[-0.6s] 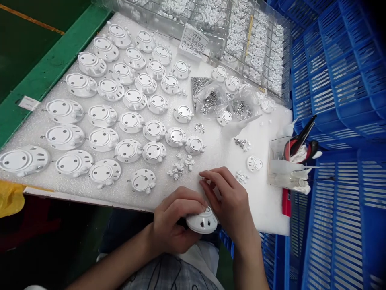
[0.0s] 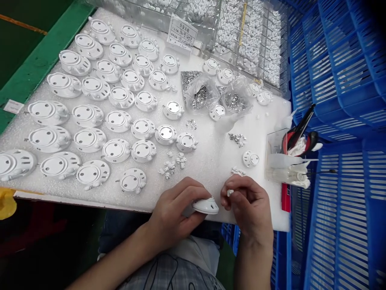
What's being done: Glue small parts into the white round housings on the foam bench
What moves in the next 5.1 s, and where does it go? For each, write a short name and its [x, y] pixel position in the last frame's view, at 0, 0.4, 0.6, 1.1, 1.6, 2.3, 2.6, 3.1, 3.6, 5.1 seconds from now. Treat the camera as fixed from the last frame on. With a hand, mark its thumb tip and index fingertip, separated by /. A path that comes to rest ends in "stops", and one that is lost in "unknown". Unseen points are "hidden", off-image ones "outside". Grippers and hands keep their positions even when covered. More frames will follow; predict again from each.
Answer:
white round housing: [206, 206] [206, 206] [205, 206] [205, 208] [204, 208] [206, 205] [206, 207] [209, 208] [211, 212] [209, 212]
small white plastic part: [230, 193] [224, 201] [216, 207] [214, 207] [211, 206] hidden hidden hidden hidden hidden
left hand: [205, 201]/[212, 202] [207, 202]/[212, 202] [205, 202]/[214, 203] [204, 202]/[213, 206] [202, 201]/[212, 200] [216, 211]/[217, 197] [219, 216]/[218, 200] [219, 221]/[218, 203] [217, 229]/[226, 209] [218, 239]/[218, 211]
right hand: [224, 191]/[226, 188] [223, 201]/[220, 199] [214, 206]/[211, 204] [211, 208]/[209, 203] [210, 208]/[212, 203] [212, 203]/[219, 199] [214, 201]/[213, 202] [215, 202]/[214, 202] [215, 205]/[223, 205] [227, 209]/[228, 195]

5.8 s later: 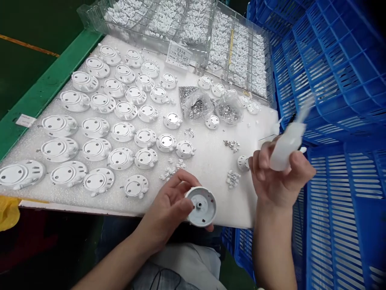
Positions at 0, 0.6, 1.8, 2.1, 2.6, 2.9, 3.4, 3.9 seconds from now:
white round housing: [200, 206] [217, 190] stops
translucent glue bottle: [288, 144] [277, 168] [260, 179] [260, 179] [261, 181] [262, 181] [277, 156] [241, 148]
left hand: [198, 196]/[198, 192] [222, 175]/[211, 184] stops
right hand: [293, 150]/[274, 150] [279, 157]/[266, 179] [258, 168]/[252, 190] [259, 169]/[251, 190] [260, 170]/[253, 191] [258, 170]/[252, 191] [294, 157]/[256, 160] [229, 156]/[239, 139]

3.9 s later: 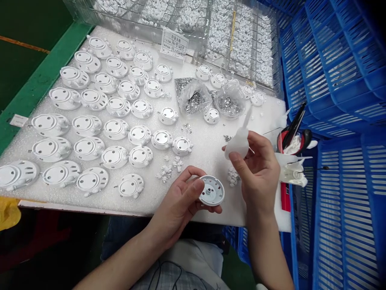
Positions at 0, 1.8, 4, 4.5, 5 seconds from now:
translucent glue bottle: [239, 143] [211, 155] stops
thin metal rod with black end: hidden [337, 176] hidden [313, 182] [313, 182]
right hand: [227, 153]/[238, 134] [368, 185]/[341, 186] unknown

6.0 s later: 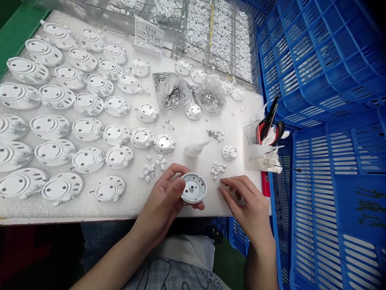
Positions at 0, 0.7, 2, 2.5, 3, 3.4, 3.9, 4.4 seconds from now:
white round housing: [193, 188] [204, 195] [197, 199] [196, 200] [195, 201] [195, 198] [197, 197] [197, 200]
small white plastic part: [220, 184] [216, 181] [204, 193] [202, 195] [201, 196] hidden hidden hidden
left hand: [193, 175]/[190, 180] [205, 194]/[204, 181] [195, 193]/[203, 195] [192, 195]/[202, 196] [188, 197]/[205, 195] [190, 196]/[205, 196] [203, 200]/[207, 191] [202, 204]/[208, 194]
right hand: [222, 186]/[219, 183] [221, 183]/[217, 183] [204, 197]/[203, 196] [201, 196]/[202, 196] [198, 199]/[205, 195] [198, 202]/[206, 198] [203, 197]/[204, 195] [206, 201]/[199, 202]

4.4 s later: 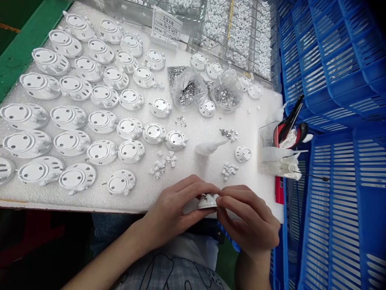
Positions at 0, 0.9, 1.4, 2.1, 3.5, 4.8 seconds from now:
white round housing: [208, 201] [210, 207] [214, 213] [214, 213] [206, 203] [210, 187]
translucent glue bottle: [206, 150] [206, 150] [206, 150] [206, 150] [273, 152] [263, 184]
left hand: [212, 205]/[220, 196] [217, 220]/[223, 203] [219, 240]/[235, 206] [219, 240]/[237, 207] [211, 210]/[205, 186] [216, 174]/[208, 179]
right hand: [216, 203]/[211, 204] [216, 204]/[218, 206] [219, 208]/[224, 210] [218, 207]/[223, 211] [259, 157]/[254, 147] [260, 172]/[256, 195]

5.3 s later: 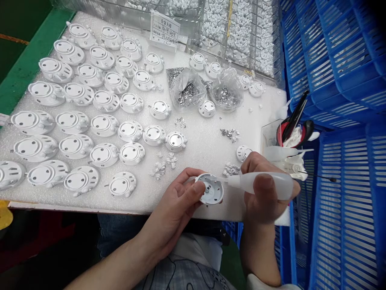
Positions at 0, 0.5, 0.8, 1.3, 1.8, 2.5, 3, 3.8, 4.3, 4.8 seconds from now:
translucent glue bottle: [262, 184] [263, 185] [288, 160] [229, 150] stops
thin metal rod with black end: [316, 178] [316, 178] [316, 178] [316, 178] [316, 178] [315, 168] [315, 192] [254, 177] [265, 182] [250, 181]
left hand: [213, 175]/[207, 178] [213, 178]/[207, 180] [212, 178]/[207, 180] [210, 179]/[206, 181] [206, 177]/[206, 179] [206, 179]/[206, 181] [210, 178]/[208, 185] stops
right hand: [255, 173]/[257, 196] [254, 174]/[257, 197] [319, 160]/[268, 174] [218, 149]/[222, 143] [372, 193]/[362, 193] [314, 159]/[311, 172] [383, 184]/[328, 195] [296, 161]/[272, 178] [294, 159]/[273, 177] [281, 171]/[264, 184]

